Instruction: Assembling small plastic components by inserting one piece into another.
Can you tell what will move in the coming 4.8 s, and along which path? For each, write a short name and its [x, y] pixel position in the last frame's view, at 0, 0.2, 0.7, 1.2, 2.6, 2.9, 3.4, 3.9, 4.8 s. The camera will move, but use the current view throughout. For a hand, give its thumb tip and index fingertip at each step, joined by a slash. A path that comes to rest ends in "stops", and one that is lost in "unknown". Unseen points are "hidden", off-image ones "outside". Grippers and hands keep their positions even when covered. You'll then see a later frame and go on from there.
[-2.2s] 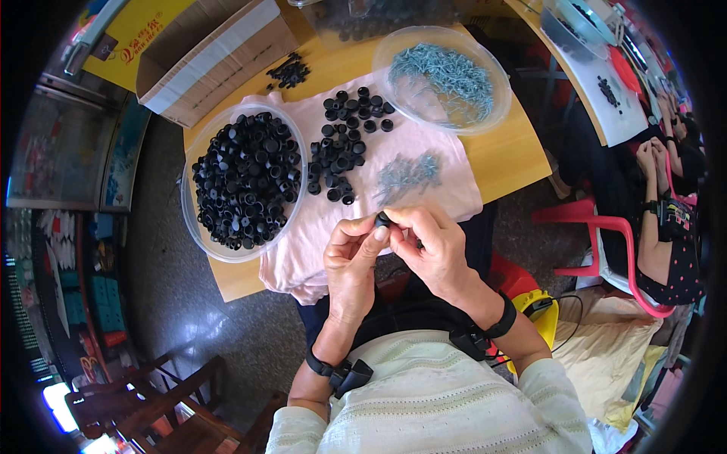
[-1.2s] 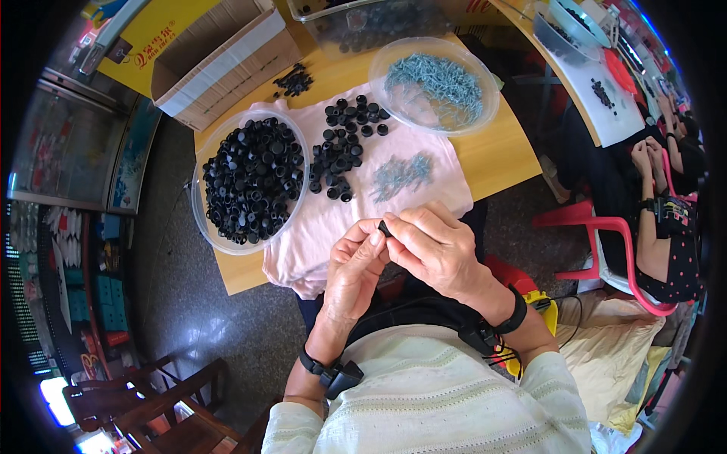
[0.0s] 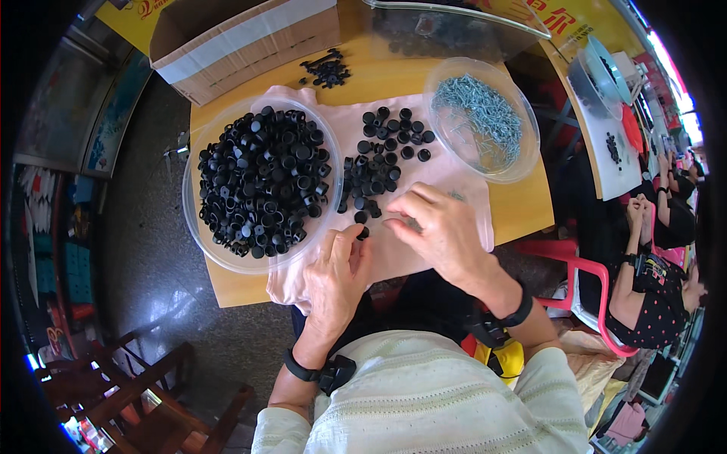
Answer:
black plastic cap: [362, 233] [365, 232] [394, 251] [433, 281] [455, 258] [454, 270] [443, 272] [443, 270] [430, 256]
small metal pin: hidden hidden hidden hidden hidden [433, 265] [430, 267] [431, 269] [416, 256]
left hand: [368, 245]/[362, 229] [366, 246]/[361, 230] [383, 256]/[379, 243] [414, 270]/[423, 272] [416, 257]/[412, 244] [424, 269]/[420, 259] [420, 275]/[416, 264] [421, 277]/[420, 267] [360, 244]/[350, 232]
right hand: [394, 218]/[402, 210] [383, 219]/[389, 210] [402, 256]/[404, 244] [433, 284]/[433, 268] [458, 260]/[449, 248] [462, 268]/[446, 257] [452, 270]/[436, 259] [452, 269]/[435, 260] [434, 260]/[426, 247]

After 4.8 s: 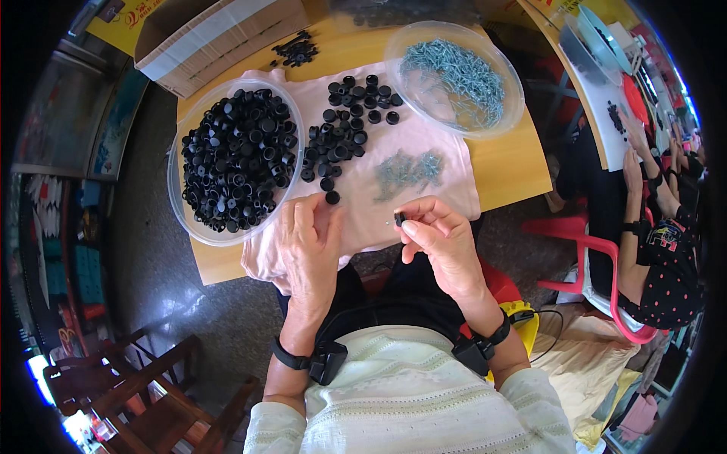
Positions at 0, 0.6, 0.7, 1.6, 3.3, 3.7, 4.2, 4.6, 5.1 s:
black plastic cap: [399, 219] [415, 229] [417, 229] [419, 244] [393, 234] [396, 230] [395, 232] [400, 228] [393, 224]
black plastic cap: [332, 197] [376, 228] [379, 229] [391, 241] [378, 232] [391, 229] [392, 232] [396, 230] [390, 227]
small metal pin: [390, 222] [404, 232] [407, 233] [407, 243] hidden hidden hidden hidden hidden
left hand: [334, 214]/[322, 201] [377, 242]/[368, 220] [379, 244]/[371, 220] [393, 255]/[389, 229] [366, 245]/[364, 219] [380, 244]/[376, 220] [382, 245]/[382, 223] [389, 242]/[386, 224] [385, 241]/[378, 224]
right hand: [409, 226]/[401, 213] [427, 237]/[415, 222] [428, 238]/[416, 222] [431, 253]/[423, 233] [396, 249]/[407, 232] [407, 244]/[414, 222] [411, 244]/[412, 218] [410, 240]/[413, 221] [405, 242]/[409, 215]

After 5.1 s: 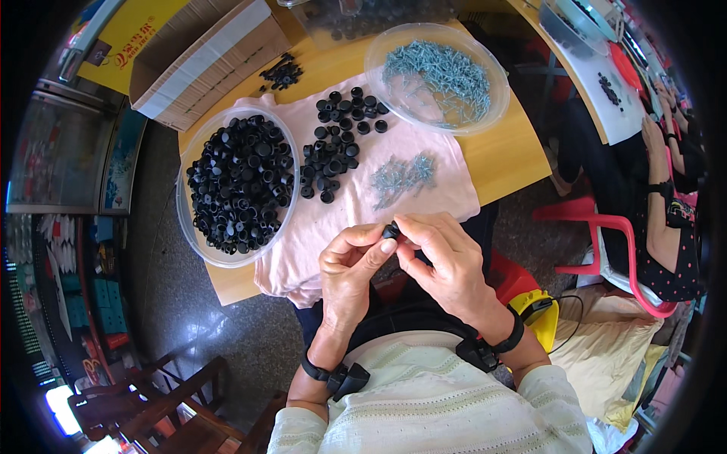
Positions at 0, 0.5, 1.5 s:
black plastic cap: [393, 229] [396, 233] [409, 141]
black plastic cap: [389, 233] [392, 235] [402, 139]
left hand: [387, 247]/[379, 232] [391, 249]/[385, 236] [346, 227]/[338, 208]
right hand: [407, 246]/[405, 220] [407, 246]/[406, 221] [414, 153]/[414, 125]

